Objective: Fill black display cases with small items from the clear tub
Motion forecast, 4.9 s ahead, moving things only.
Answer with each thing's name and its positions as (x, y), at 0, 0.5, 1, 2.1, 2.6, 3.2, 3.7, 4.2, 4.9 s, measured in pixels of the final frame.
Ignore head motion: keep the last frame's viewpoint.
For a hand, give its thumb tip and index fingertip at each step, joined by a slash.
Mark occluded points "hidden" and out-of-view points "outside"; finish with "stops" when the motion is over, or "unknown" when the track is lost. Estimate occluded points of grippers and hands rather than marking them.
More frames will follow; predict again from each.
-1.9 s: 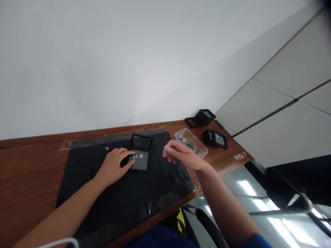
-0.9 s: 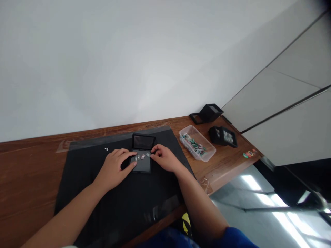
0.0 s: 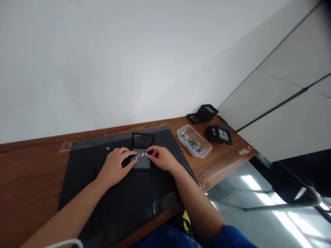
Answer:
right hand: (147, 156)/(145, 153) (144, 157)/(143, 153) (144, 157)/(144, 152) (185, 137)/(186, 134) (184, 138)/(186, 136) (183, 137)/(185, 135) (189, 134)/(187, 134) (153, 149)/(152, 150) (156, 148)/(154, 150)

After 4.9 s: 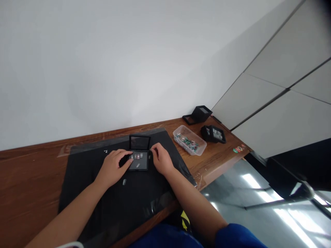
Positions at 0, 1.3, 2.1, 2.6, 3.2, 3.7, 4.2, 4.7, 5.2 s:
right hand: (153, 149)/(151, 151) (145, 156)/(144, 156) (146, 156)/(145, 157) (147, 158)/(142, 154) (146, 156)/(148, 158) (149, 155)/(145, 154) stops

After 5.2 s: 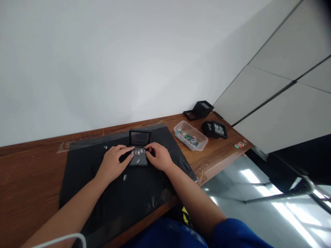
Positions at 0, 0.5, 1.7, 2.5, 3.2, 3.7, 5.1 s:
dark green press-on nail: (145, 149) (149, 153) (150, 151) (151, 152) (144, 156) (144, 156) hidden
left hand: (132, 154)/(135, 148) (134, 156)/(135, 153) (134, 157)/(135, 148) (133, 155)/(134, 149) (133, 155)/(134, 148) (133, 155)/(133, 149) (136, 160)/(138, 161)
right hand: (148, 152)/(145, 149) (156, 150)/(152, 144) (151, 153)/(150, 150) (151, 154)/(151, 152) (148, 158)/(144, 158) (148, 157)/(144, 157) (148, 155)/(147, 153)

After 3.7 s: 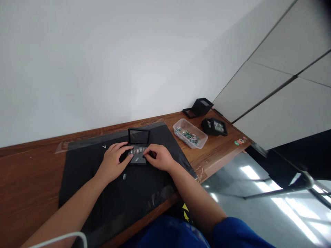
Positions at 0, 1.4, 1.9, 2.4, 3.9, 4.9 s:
slim gray press-on nail: (137, 159) (137, 158) (136, 157) (137, 158) (131, 157) (131, 157)
left hand: (132, 154)/(133, 148) (135, 158)/(137, 160) (134, 156)/(135, 157) (136, 157)/(137, 158) (128, 152)/(124, 159) (127, 151)/(123, 156)
right hand: (147, 156)/(143, 156) (147, 154)/(146, 152) (146, 150)/(146, 151) (146, 153)/(145, 152) (140, 159)/(137, 157) (138, 160)/(135, 157)

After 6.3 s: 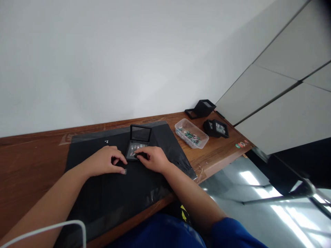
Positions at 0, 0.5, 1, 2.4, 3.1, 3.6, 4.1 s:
gray-green press-on nail: (126, 171) (127, 172) (132, 156) (138, 153) (138, 153) (137, 153) (134, 153)
left hand: (125, 171)/(126, 165) (127, 173)/(126, 171) (131, 156)/(130, 157) (134, 153)/(136, 150) (135, 153)/(136, 149) (137, 154)/(136, 148) (135, 151)/(136, 138)

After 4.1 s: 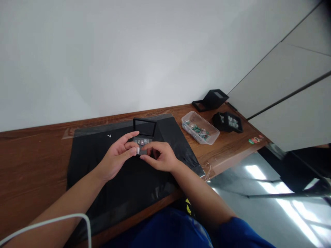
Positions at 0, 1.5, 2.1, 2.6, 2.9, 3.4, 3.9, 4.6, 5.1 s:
translucent pale press-on nail: hidden hidden hidden hidden hidden hidden hidden (194, 124) (168, 130)
left hand: (138, 148)/(139, 133) (134, 147)/(134, 143) (136, 150)/(137, 149) stops
right hand: (141, 158)/(141, 151) (142, 152)/(142, 146) (142, 152)/(142, 146) (141, 153)/(142, 147) (141, 152)/(142, 148) (146, 147)/(146, 144) (194, 125)/(193, 124) (195, 125)/(196, 126) (171, 129)/(175, 130)

